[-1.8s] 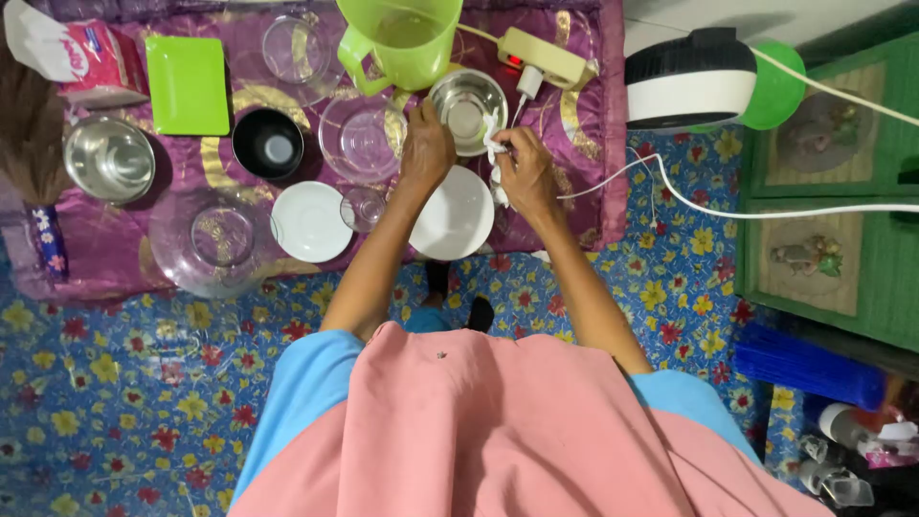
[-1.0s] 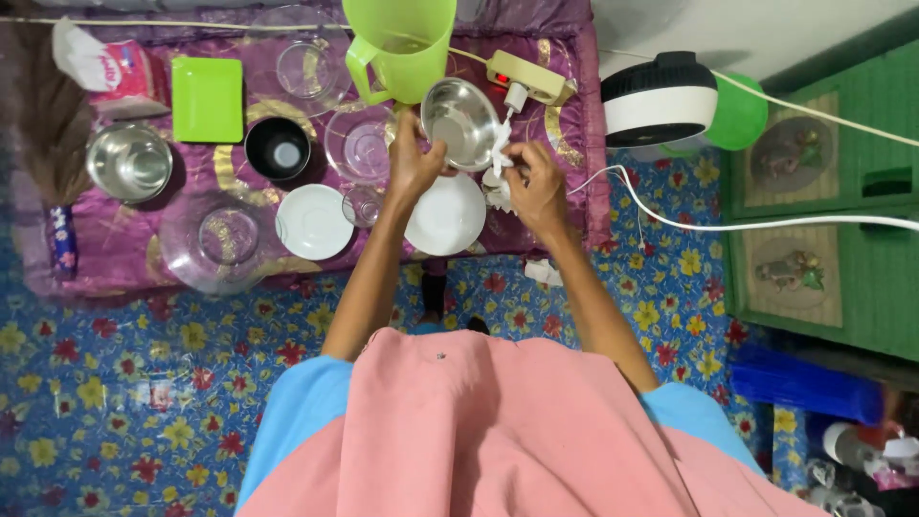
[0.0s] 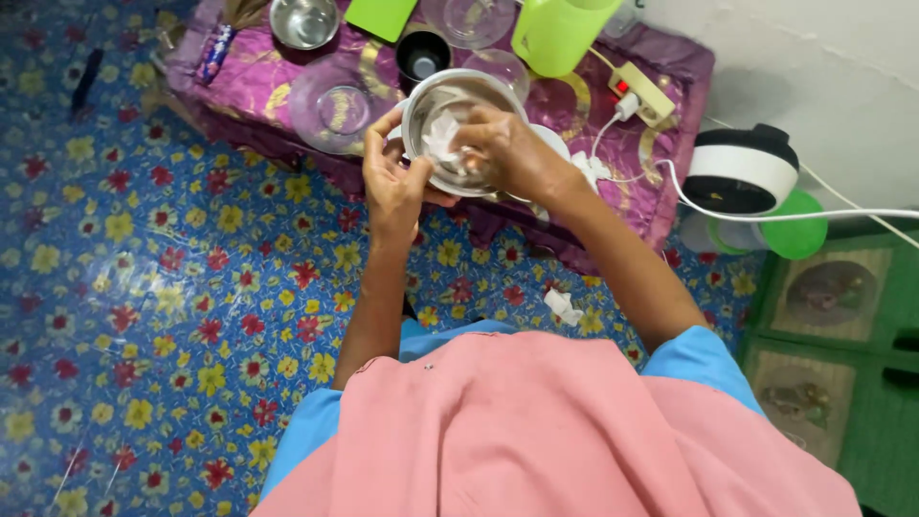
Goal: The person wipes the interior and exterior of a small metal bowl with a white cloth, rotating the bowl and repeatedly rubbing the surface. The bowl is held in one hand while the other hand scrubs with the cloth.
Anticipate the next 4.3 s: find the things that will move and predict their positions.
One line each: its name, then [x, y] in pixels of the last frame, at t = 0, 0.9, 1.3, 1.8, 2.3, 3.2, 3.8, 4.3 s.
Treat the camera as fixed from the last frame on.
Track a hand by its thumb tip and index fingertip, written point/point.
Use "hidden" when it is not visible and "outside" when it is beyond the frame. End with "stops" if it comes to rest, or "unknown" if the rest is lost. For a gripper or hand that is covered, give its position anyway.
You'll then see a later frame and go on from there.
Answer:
small steel bowl: [464, 132] [354, 150] [321, 151] [288, 126] [280, 129] [292, 153] [276, 144] [245, 132]
white wiping tissue: [444, 136] [359, 75] [304, 72] [270, 116] [257, 138] [202, 115] [212, 136] [238, 130]
left hand: [427, 162]/[405, 112] [334, 180]/[309, 132] [304, 179]/[287, 134] [278, 165]/[243, 118] [258, 165]/[231, 127] [262, 185]/[246, 136] [247, 178]/[229, 143] [223, 173]/[195, 130]
right hand: [467, 169]/[450, 150] [377, 100]/[366, 88] [328, 124]/[309, 81] [297, 143]/[289, 141] [283, 166]/[269, 162] [245, 120]/[217, 122] [254, 160]/[215, 150] [272, 135]/[253, 132]

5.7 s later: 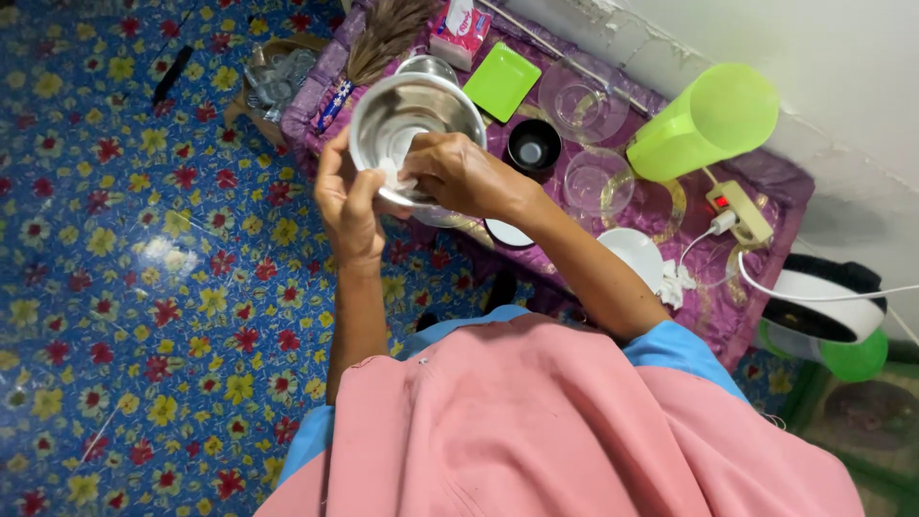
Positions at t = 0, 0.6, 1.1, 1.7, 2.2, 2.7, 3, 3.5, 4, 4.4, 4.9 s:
small steel bowl: [416, 139] [446, 164] [584, 169] [655, 209] [642, 296] [544, 204] [490, 231] [428, 163] [439, 152] [442, 138] [423, 139]
white wiping tissue: [396, 175] [516, 137] [602, 206] [685, 272] [700, 235] [598, 193] [524, 157] [461, 134] [417, 98] [418, 124] [417, 96]
left hand: [383, 172]/[359, 124] [404, 189]/[395, 146] [545, 194]/[534, 145] [618, 228]/[618, 193] [599, 282]/[624, 247] [511, 228]/[509, 185] [444, 218]/[461, 187] [386, 182]/[382, 138] [403, 170]/[388, 131] [407, 163]/[390, 126] [378, 162]/[362, 125]
right hand: [417, 183]/[412, 186] [513, 149]/[508, 142] [578, 198]/[579, 193] [676, 245]/[669, 241] [701, 254]/[684, 247] [592, 197]/[586, 181] [528, 176]/[520, 164] [487, 137]/[470, 133] [442, 111]/[435, 88] [445, 140]/[432, 130] [440, 125]/[431, 131]

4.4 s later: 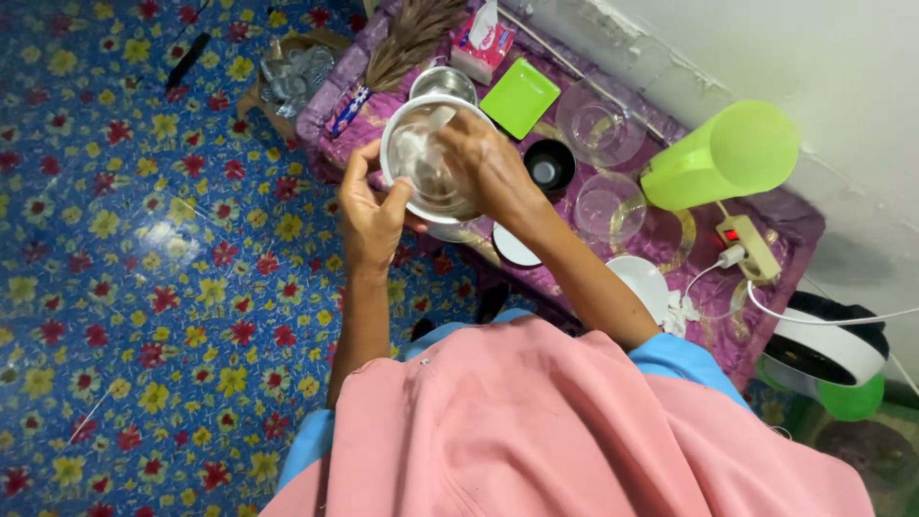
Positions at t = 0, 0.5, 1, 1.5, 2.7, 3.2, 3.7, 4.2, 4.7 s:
small steel bowl: [442, 158] [423, 158] [402, 167] [458, 183] [605, 237] [620, 246] [536, 210] [452, 191] [409, 174]
white wiping tissue: [419, 142] [419, 116] [420, 133] [444, 129] [582, 206] [578, 223] [550, 167] [464, 144] [399, 180]
left hand: [405, 180]/[390, 143] [376, 178]/[362, 140] [361, 193]/[349, 151] [421, 193]/[413, 162] [570, 250]/[560, 219] [581, 256]/[575, 222] [501, 232]/[488, 204] [416, 213]/[400, 182] [373, 201]/[352, 168]
right hand: [445, 160]/[433, 149] [441, 145]/[431, 151] [442, 147]/[429, 136] [452, 146]/[450, 130] [588, 229]/[593, 212] [590, 232]/[589, 226] [557, 195]/[559, 172] [478, 161]/[474, 148] [426, 191]/[422, 196]

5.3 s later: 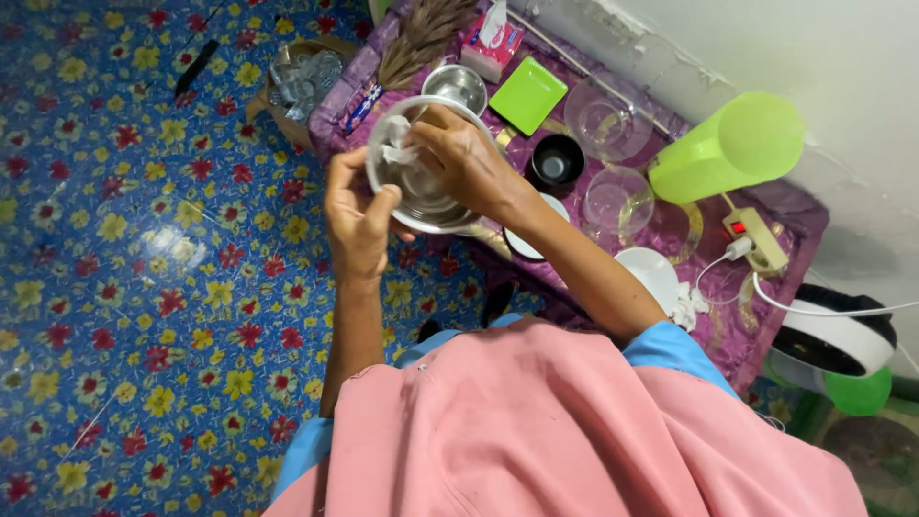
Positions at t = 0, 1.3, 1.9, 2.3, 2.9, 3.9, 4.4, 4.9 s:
small steel bowl: [431, 164] [408, 156] [408, 167] [433, 165] [515, 180] [607, 213] [520, 187] [450, 174]
white wiping tissue: [398, 141] [400, 170] [398, 159] [413, 185] [547, 149] [606, 149] [536, 134] [421, 169]
left hand: [392, 187]/[374, 150] [371, 187]/[346, 156] [376, 197]/[352, 161] [395, 191]/[377, 154] [481, 200]/[466, 172] [572, 220]/[566, 196] [485, 201]/[473, 179] [409, 193]/[397, 164]
right hand: [416, 154]/[408, 142] [428, 186]/[417, 186] [429, 178]/[411, 165] [433, 197]/[418, 194] [560, 164]/[557, 159] [620, 164]/[619, 160] [549, 148]/[549, 146] [447, 178]/[436, 177]

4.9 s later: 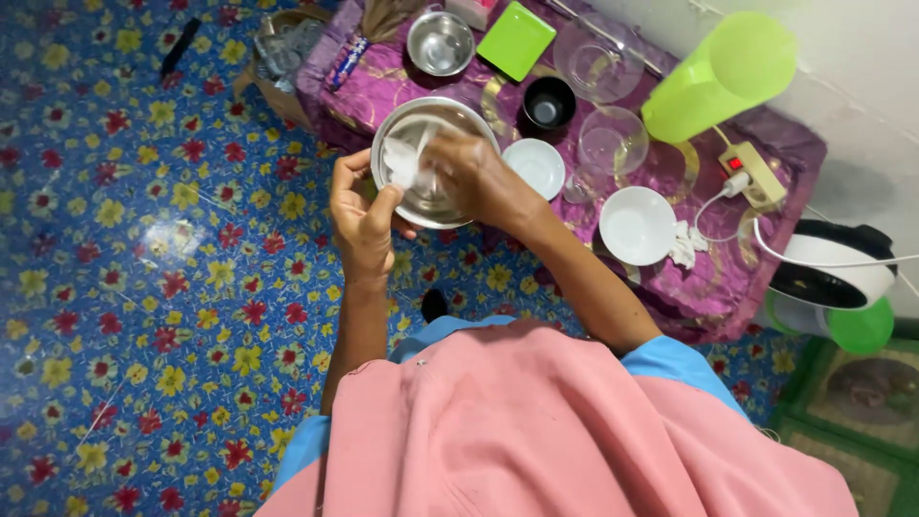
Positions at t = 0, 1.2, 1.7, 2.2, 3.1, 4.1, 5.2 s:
small steel bowl: [435, 162] [392, 125] [388, 140] [404, 157] [384, 159] [567, 177] [474, 163]
white wiping tissue: [404, 159] [348, 143] [417, 75] [386, 94] [376, 146] [532, 199] [453, 103]
left hand: [393, 186]/[378, 156] [352, 162]/[322, 127] [352, 174]/[331, 145] [364, 182]/[346, 153] [346, 186]/[326, 155] [531, 190]/[520, 166] [431, 185]/[420, 157]
right hand: [432, 167]/[420, 168] [376, 148]/[359, 144] [446, 81]/[437, 88] [408, 100]/[402, 96] [402, 142]/[379, 131] [532, 201]/[517, 184] [474, 108]/[460, 93]

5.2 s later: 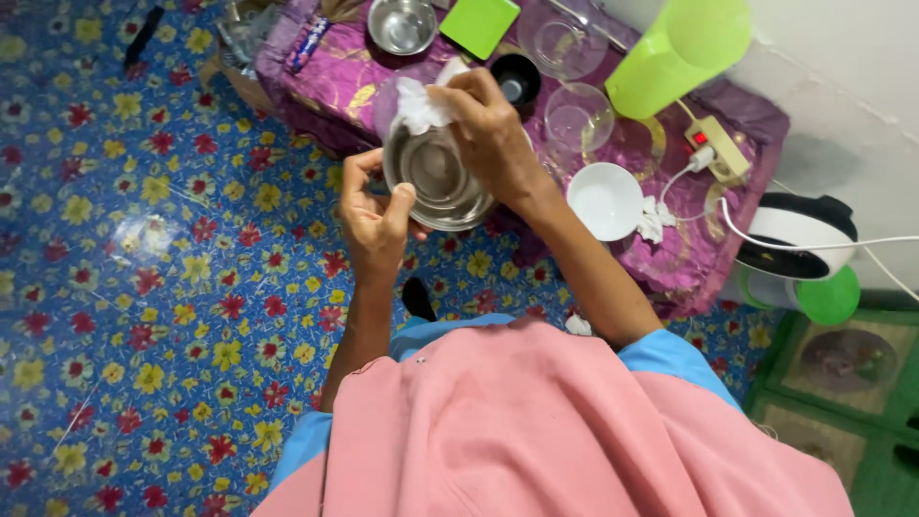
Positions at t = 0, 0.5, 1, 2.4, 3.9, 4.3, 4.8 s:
small steel bowl: [445, 165] [376, 150] [351, 149] [360, 137] [451, 146] [547, 178] [563, 195]
white wiping tissue: [422, 103] [338, 149] [321, 156] [318, 122] [432, 175] [511, 184] [552, 141]
left hand: [402, 189]/[390, 160] [335, 179]/[318, 150] [314, 184]/[293, 154] [320, 164]/[299, 138] [408, 168]/[393, 144] [506, 192]/[495, 170] [528, 210]/[518, 189]
right hand: [445, 108]/[429, 94] [355, 153]/[332, 138] [338, 134]/[323, 138] [356, 133]/[323, 113] [453, 180]/[438, 179] [524, 191]/[502, 173] [572, 139]/[570, 136]

